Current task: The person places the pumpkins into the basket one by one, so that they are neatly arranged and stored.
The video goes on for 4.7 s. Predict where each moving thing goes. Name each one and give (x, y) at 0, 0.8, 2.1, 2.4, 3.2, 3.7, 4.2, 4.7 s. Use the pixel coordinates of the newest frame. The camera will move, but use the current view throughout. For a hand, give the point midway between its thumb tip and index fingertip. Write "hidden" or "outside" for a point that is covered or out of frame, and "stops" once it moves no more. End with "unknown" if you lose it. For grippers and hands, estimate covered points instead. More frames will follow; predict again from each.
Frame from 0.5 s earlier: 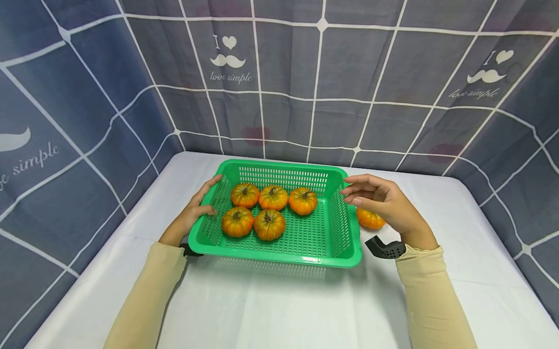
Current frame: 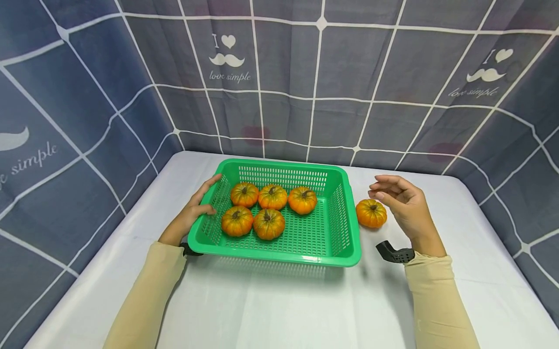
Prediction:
small orange pumpkin: (371, 214) (371, 214) (374, 209) (376, 202) (368, 199) (348, 205) (334, 210) (321, 216)
right hand: (376, 188) (382, 200) (380, 208) (384, 202) (374, 199) (354, 204) (338, 209) (321, 213)

